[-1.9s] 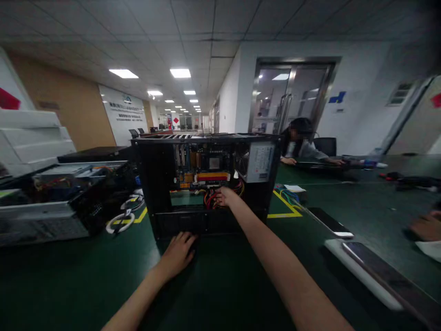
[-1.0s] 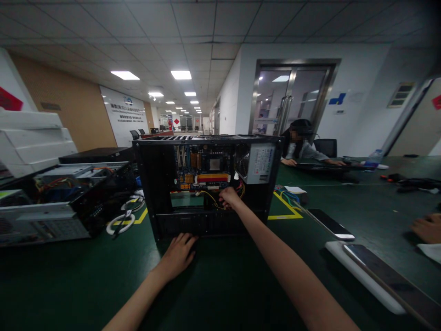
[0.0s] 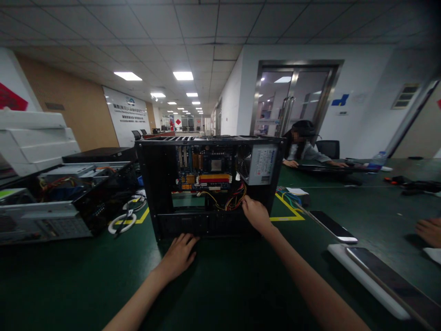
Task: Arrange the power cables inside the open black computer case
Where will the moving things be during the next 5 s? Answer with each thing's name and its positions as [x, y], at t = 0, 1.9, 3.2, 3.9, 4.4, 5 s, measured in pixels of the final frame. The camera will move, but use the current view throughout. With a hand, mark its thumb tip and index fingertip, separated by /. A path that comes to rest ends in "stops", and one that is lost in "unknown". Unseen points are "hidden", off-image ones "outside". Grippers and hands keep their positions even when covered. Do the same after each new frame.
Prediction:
bundle of red, yellow and black power cables: [233, 200] hidden [229, 199] [217, 200] stops

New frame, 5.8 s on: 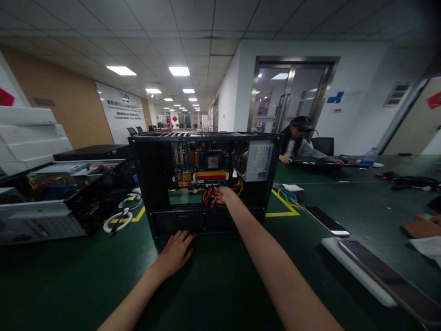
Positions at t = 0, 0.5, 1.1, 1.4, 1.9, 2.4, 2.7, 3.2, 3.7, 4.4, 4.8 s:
bundle of red, yellow and black power cables: [213, 198] [213, 198] [213, 198] [218, 198] [227, 199] [230, 197] stops
right hand: [214, 189]/[214, 190] [214, 189]/[215, 191] [213, 189]/[214, 191] [213, 191]/[213, 193] [228, 193]/[226, 192] [242, 199]/[241, 201] [244, 203]/[244, 205] [245, 206]/[243, 208] [226, 199]/[225, 201] [208, 213]/[205, 212] [210, 213]/[209, 217]

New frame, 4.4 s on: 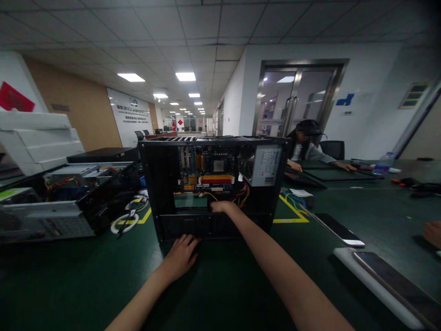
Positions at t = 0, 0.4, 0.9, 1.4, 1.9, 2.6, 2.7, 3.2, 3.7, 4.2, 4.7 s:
bundle of red, yellow and black power cables: [236, 199] [236, 199] [236, 199] [232, 199] [219, 201] stops
right hand: [213, 217]/[210, 216] [214, 218]/[214, 221] [217, 221]/[215, 225] [212, 207]/[213, 208] [218, 192]/[219, 195] stops

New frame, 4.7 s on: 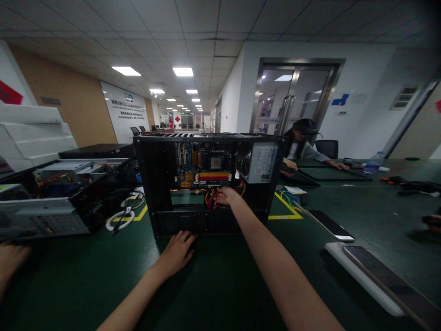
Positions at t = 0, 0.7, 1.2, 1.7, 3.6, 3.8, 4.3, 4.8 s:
bundle of red, yellow and black power cables: [215, 198] [229, 201] [233, 198] [233, 198] [233, 195] [232, 196] [232, 196] [218, 199]
right hand: [218, 190]/[216, 189] [230, 188]/[227, 188] [245, 189]/[243, 191] [247, 198]/[244, 198] [211, 215]/[212, 217] [210, 216]/[212, 219] [211, 212]/[211, 213] [212, 194]/[214, 196]

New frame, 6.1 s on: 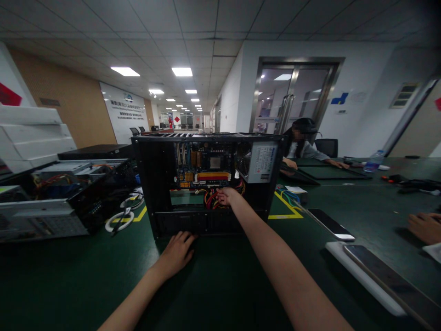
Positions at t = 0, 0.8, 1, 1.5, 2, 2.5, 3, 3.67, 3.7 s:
bundle of red, yellow and black power cables: [216, 199] [215, 198] [215, 198] [215, 198] [215, 198] [217, 199] [229, 199] stops
right hand: [217, 191]/[218, 192] [218, 190]/[218, 190] [218, 190]/[217, 190] [218, 190]/[217, 191] [219, 191]/[217, 191] [215, 194]/[214, 195] [230, 188]/[226, 188] [222, 201]/[222, 204] [220, 202]/[220, 205]

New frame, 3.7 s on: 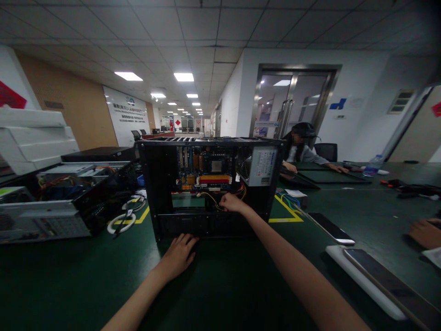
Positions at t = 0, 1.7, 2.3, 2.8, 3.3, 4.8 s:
bundle of red, yellow and black power cables: [231, 200] [233, 199] [219, 201] stops
right hand: [221, 205]/[221, 208] [211, 213]/[209, 214] [213, 197]/[214, 196] [218, 196]/[218, 195] stops

